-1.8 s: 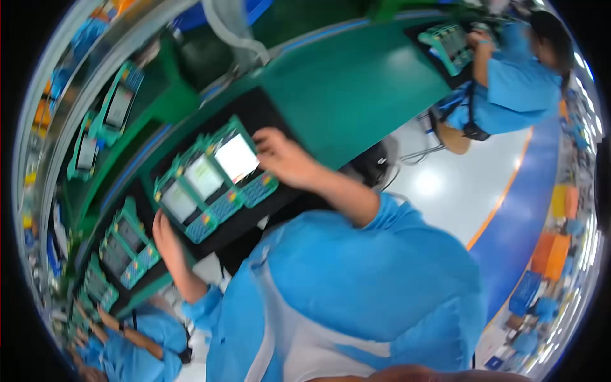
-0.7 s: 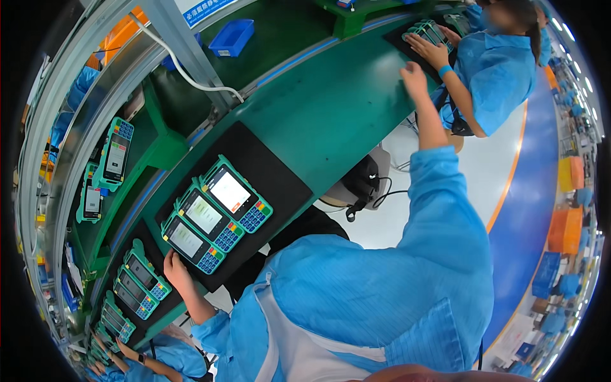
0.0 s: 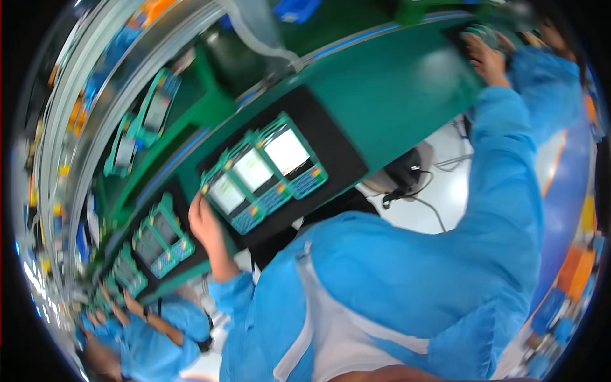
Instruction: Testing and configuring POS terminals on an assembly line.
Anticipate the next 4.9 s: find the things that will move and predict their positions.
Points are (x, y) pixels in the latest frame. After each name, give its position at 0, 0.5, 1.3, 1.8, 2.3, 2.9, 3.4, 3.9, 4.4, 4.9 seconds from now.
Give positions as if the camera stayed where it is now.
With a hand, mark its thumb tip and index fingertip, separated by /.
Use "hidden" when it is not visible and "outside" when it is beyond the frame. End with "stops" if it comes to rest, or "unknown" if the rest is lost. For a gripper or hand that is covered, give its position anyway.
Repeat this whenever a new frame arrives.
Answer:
green POS terminal: (231, 200) (233, 198) (260, 136) (223, 202) (235, 193) (398, 83) stops
black mat with POS terminals: (272, 167) (272, 167) (272, 167) (272, 167) (272, 167) (277, 172) (280, 168) (287, 157) (429, 71) (422, 81)
black mat with POS terminals: (162, 239) (162, 239) (162, 239) (162, 239) (162, 239) (163, 239) (164, 239) (178, 228) (233, 198) (239, 201)
left hand: (203, 201)/(202, 193) (199, 169)/(203, 178) (169, 118)/(176, 113) (173, 185)/(180, 187) (198, 175)/(204, 178) (202, 240)/(197, 227) (200, 221)/(201, 224) (230, 215)/(229, 215) (307, 175)/(306, 176) (192, 230)/(188, 227)
right hand: (480, 42)/(473, 42) (476, 43)/(468, 39) (461, 60)/(454, 58) (383, 107)/(374, 99) (306, 148)/(301, 121) (339, 134)/(352, 123) (383, 99)/(395, 108) (349, 116)/(369, 121) (472, 71)/(474, 79) (448, 64)/(440, 59)

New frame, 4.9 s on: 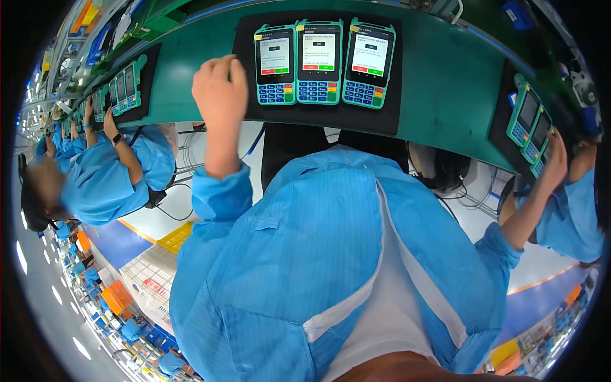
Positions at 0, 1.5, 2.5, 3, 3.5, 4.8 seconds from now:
black mat with POS terminals: (318, 69) (384, 72) stops
black mat with POS terminals: (129, 88) (129, 88) (220, 57) stops
left hand: (240, 64)/(237, 60) (283, 89)/(278, 68) (243, 108)/(246, 92) (255, 86)/(247, 64) (234, 73)/(222, 58) (214, 58)/(205, 45)
right hand: (554, 141)/(551, 131) (430, 81)/(456, 53) (386, 80)/(386, 51) (373, 84)/(366, 56) (362, 105)/(351, 80) (372, 101)/(368, 77)

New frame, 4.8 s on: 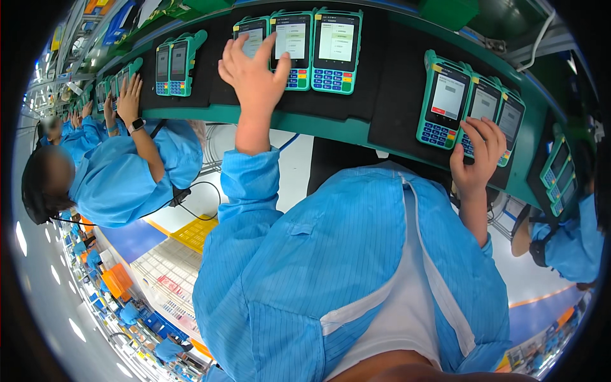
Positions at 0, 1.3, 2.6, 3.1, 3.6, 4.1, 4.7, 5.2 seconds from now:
left hand: (285, 56)/(274, 37) (200, 92)/(188, 85) (169, 70)/(163, 60) (177, 67)/(173, 53) (186, 70)/(181, 57) (336, 117)/(339, 106) (371, 126)/(357, 115) (361, 112)/(351, 106)
right hand: (459, 146)/(463, 124) (399, 152)/(391, 141) (388, 137)/(383, 119) unknown

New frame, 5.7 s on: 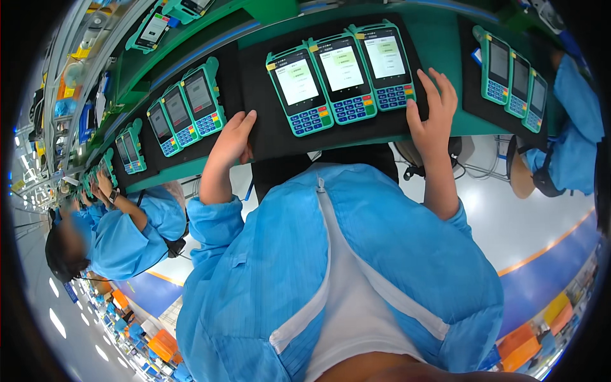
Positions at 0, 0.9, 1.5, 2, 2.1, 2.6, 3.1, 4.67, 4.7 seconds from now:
black mat with POS terminals: (334, 84) (460, 78) (508, 82) stops
black mat with POS terminals: (186, 110) (186, 110) (186, 110) (210, 100) (221, 94) (295, 95) (338, 73) (331, 67) (331, 67)
black mat with POS terminals: (131, 150) (131, 150) (131, 150) (134, 150) (134, 149) (129, 149) (144, 146) (118, 162) (118, 162)
left hand: (255, 113)/(252, 120) (403, 96)/(386, 104) (299, 135)/(301, 125) (166, 171)/(154, 162) (169, 169)/(156, 160) (156, 144)/(154, 140) (188, 126)/(189, 127) (187, 139)/(175, 130) (185, 135)/(171, 124)
right hand: (411, 102)/(418, 74) (540, 125)/(547, 129) (349, 86)/(336, 80) (261, 82)/(273, 84) (286, 67)/(297, 66) (404, 69)/(401, 75) (450, 72)/(448, 82) (441, 61)/(434, 57) (440, 62)/(434, 57)

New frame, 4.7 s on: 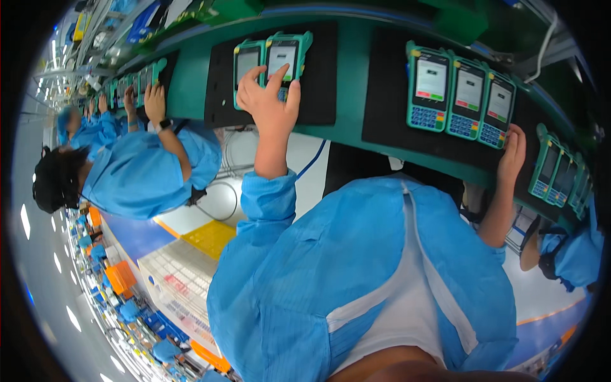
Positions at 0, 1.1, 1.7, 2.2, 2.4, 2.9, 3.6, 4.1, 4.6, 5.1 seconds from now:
green POS terminal: hidden outside outside (204, 95) (207, 102) (233, 69) (227, 69) stops
left hand: (299, 83)/(289, 66) outside outside (171, 40)/(177, 67) (200, 54)/(196, 70) (277, 17)/(266, 28) (429, 98)/(403, 50) (378, 130)/(363, 90) (365, 144)/(372, 99) (354, 130)/(369, 95)
right hand: (514, 133)/(509, 126) (503, 133)/(504, 126) (508, 134)/(505, 125) (511, 131)/(507, 123) (513, 132)/(508, 124) (516, 136)/(514, 125) (481, 109)/(522, 91) (505, 118)/(529, 101) (503, 147)/(522, 127) (467, 171)/(499, 149)

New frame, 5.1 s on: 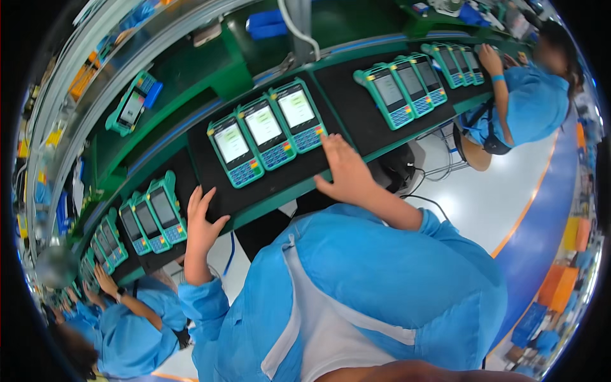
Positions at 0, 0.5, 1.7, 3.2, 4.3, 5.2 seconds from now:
black mat with POS terminals: (263, 138) (269, 133) (294, 128) (338, 108) stops
black mat with POS terminals: (155, 218) (155, 218) (155, 218) (143, 235) (218, 174) (250, 151)
left hand: (226, 221)/(214, 191) (229, 221)/(220, 191) (265, 201)/(266, 178) (196, 218)/(192, 208) (267, 199)/(266, 197) (134, 247)/(135, 248)
right hand: (320, 177)/(328, 135) (332, 169)/(341, 135) (364, 137)/(380, 121) (340, 119)/(342, 104) (313, 151)/(312, 154) (331, 141)/(328, 147)

